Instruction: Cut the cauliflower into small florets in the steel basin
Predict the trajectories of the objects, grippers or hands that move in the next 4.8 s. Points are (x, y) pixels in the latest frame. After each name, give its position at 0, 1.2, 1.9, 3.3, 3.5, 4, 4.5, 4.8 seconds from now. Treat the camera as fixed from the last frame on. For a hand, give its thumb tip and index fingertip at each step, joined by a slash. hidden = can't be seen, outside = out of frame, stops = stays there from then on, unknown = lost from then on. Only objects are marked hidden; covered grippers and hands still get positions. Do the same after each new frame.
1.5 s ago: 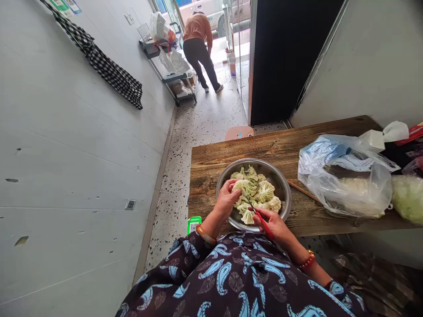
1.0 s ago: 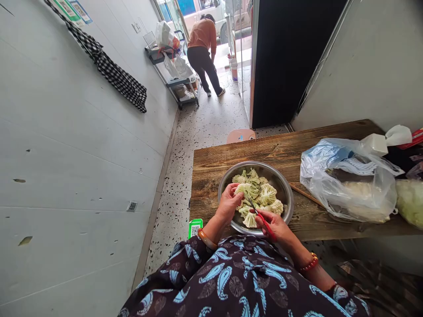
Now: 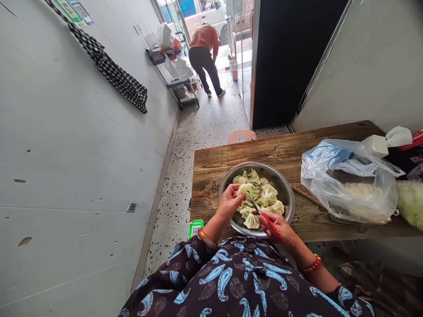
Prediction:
red-handled scissors: (265, 218) (267, 222) (269, 221) (261, 201) (259, 201) (263, 194) (285, 187) (272, 187)
small cauliflower piece: (244, 189) (246, 191) (249, 193) (250, 196) (248, 197) (252, 198) (237, 188) hidden
left hand: (248, 194)/(243, 188) (249, 197)/(245, 190) (254, 199)/(248, 191) (253, 198)/(249, 193) (254, 202)/(250, 195) (250, 209)/(252, 200) (237, 187)/(234, 186) (237, 187)/(235, 186)
right hand: (258, 215)/(252, 216) (259, 221)/(255, 218) (260, 219)/(255, 215) (257, 205)/(257, 192) (257, 206)/(254, 193) (261, 197)/(260, 186) (278, 183)/(285, 179) (266, 189)/(270, 180)

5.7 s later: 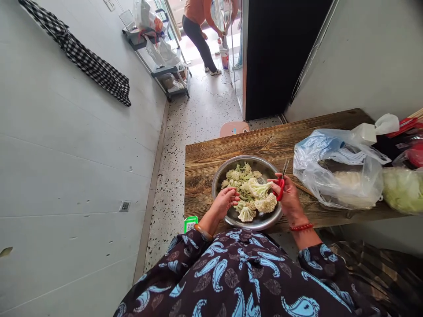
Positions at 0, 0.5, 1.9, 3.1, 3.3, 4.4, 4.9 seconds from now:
red-handled scissors: (282, 184) (281, 187) (260, 194) (266, 195) (264, 195) (263, 195) (269, 198)
large cauliflower piece: (258, 188) (251, 188) (247, 183) (252, 180) (252, 180) (252, 178) (256, 183)
left hand: (237, 190)/(237, 190) (247, 192)/(247, 180) (246, 185)/(242, 183) (249, 186)/(243, 183) (250, 187)/(242, 184) (251, 190)/(250, 195) (235, 189)/(234, 191)
right hand: (272, 184)/(275, 176) (267, 191)/(271, 179) (252, 190)/(256, 190) (258, 186)/(258, 191) (256, 185)/(257, 189) (255, 186)/(256, 188) (265, 189)/(264, 195)

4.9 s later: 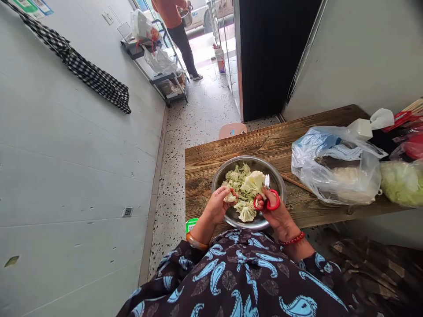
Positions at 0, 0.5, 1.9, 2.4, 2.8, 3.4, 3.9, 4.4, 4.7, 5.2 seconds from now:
red-handled scissors: (267, 196) (267, 194) (270, 202) (269, 202) (272, 195) (267, 208) (266, 209) (267, 213) (266, 212) (273, 198)
large cauliflower piece: (254, 182) (253, 183) (259, 189) (254, 190) (251, 191) (250, 189) (249, 193) (250, 192) (249, 195) (248, 188)
left hand: (233, 188)/(232, 191) (245, 192)/(241, 189) (229, 178)/(223, 170) (251, 197)/(251, 177) (251, 191)/(250, 183) (250, 187)/(247, 183) (251, 191)/(249, 188) (254, 190)/(251, 187) (256, 193)/(253, 191) (248, 194)/(249, 178)
right hand: (262, 187)/(262, 194) (255, 192)/(260, 191) (264, 193)/(266, 199) (263, 196)/(262, 201) (270, 190)/(261, 188) (259, 209)/(258, 196) (259, 211)/(257, 196) (259, 211)/(256, 204) (259, 210)/(255, 208) (264, 197)/(262, 191)

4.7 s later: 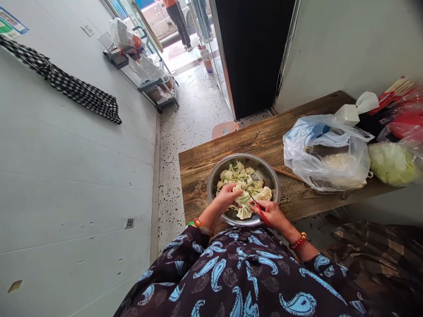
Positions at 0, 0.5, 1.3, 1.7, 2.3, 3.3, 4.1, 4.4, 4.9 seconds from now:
red-handled scissors: (258, 209) (263, 194) (261, 202) (254, 212) (252, 212) (250, 198) (257, 208) (253, 212) (253, 211)
large cauliflower piece: (241, 194) (237, 187) (232, 189) (231, 189) (232, 189) (232, 189) (228, 183) (232, 185) (233, 186)
left hand: (246, 191)/(245, 189) (237, 194)/(237, 177) (231, 194)/(231, 182) (230, 194)/(230, 181) (230, 193)/(230, 181) (232, 195)/(234, 182) (225, 187)/(226, 176) (230, 189)/(231, 178) (232, 191)/(233, 180)
right hand: (251, 207)/(248, 205) (254, 195)/(253, 188) (251, 201)/(249, 190) (246, 215)/(245, 202) (243, 215)/(241, 201) (243, 195)/(243, 190) (249, 211)/(245, 201) (244, 213)/(240, 207) (243, 213)/(240, 209)

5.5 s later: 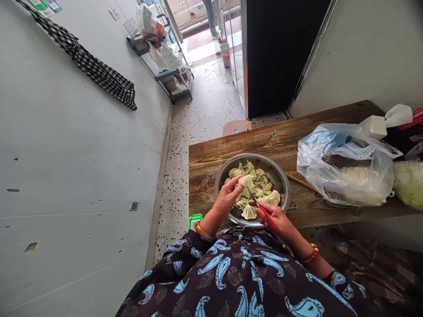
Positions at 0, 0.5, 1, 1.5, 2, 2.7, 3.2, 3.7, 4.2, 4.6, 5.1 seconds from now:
red-handled scissors: (262, 210) (261, 209) (273, 199) (258, 198) (288, 188) (288, 185) (287, 185) (288, 191) (261, 190) (255, 192) (265, 188)
large cauliflower piece: (247, 183) (248, 183) (246, 183) (250, 192) (243, 194) (243, 190) hidden hidden hidden hidden hidden
fan-shaped cauliflower piece: (249, 212) (249, 212) (249, 212) (249, 212) (249, 212) (249, 212) (252, 208) (247, 196) (249, 199) (247, 202) (245, 199)
left hand: (244, 186)/(246, 176) (248, 187)/(248, 177) (242, 186)/(243, 182) (254, 196)/(257, 195) (243, 187)/(248, 188) (245, 197)/(244, 196) (249, 212)/(251, 208) (243, 197)/(240, 193) (253, 196)/(253, 190) (252, 199)/(249, 197) (244, 195)/(247, 194)
right hand: (255, 209)/(248, 208) (254, 206)/(248, 211) (260, 202)/(263, 193) (257, 200)/(253, 188) (275, 190)/(282, 181) (278, 183)/(285, 176) (277, 184)/(283, 176) (276, 192)/(280, 185) (254, 196)/(255, 177) (252, 198)/(246, 187) (262, 193)/(257, 184)

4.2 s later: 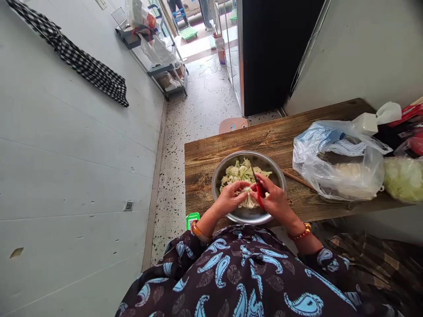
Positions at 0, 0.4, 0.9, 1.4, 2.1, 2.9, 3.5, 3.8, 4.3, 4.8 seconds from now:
red-handled scissors: (258, 188) (253, 190) (263, 185) (264, 187) (270, 183) (262, 211) (259, 210) (258, 207) (259, 213) (257, 191)
fan-shaped cauliflower piece: (248, 197) (245, 201) (246, 196) (252, 182) (251, 182) (237, 180) (236, 183) (238, 183) (237, 181) (243, 192)
left hand: (250, 194)/(251, 187) (250, 197)/(247, 195) (242, 194)/(244, 192) (249, 190)/(249, 185) (247, 189)/(246, 177) (239, 181)/(238, 172) (239, 183)/(239, 175) (240, 182)/(242, 176) (234, 179)/(237, 177) (244, 186)/(246, 186)
right hand: (252, 194)/(253, 175) (250, 196)/(243, 185) (260, 191)/(254, 181) (255, 188)/(257, 180) (256, 188)/(265, 177) (252, 210)/(248, 201) (250, 208)/(245, 204) (251, 206)/(247, 204) (253, 213)/(253, 209) (249, 196)/(254, 182)

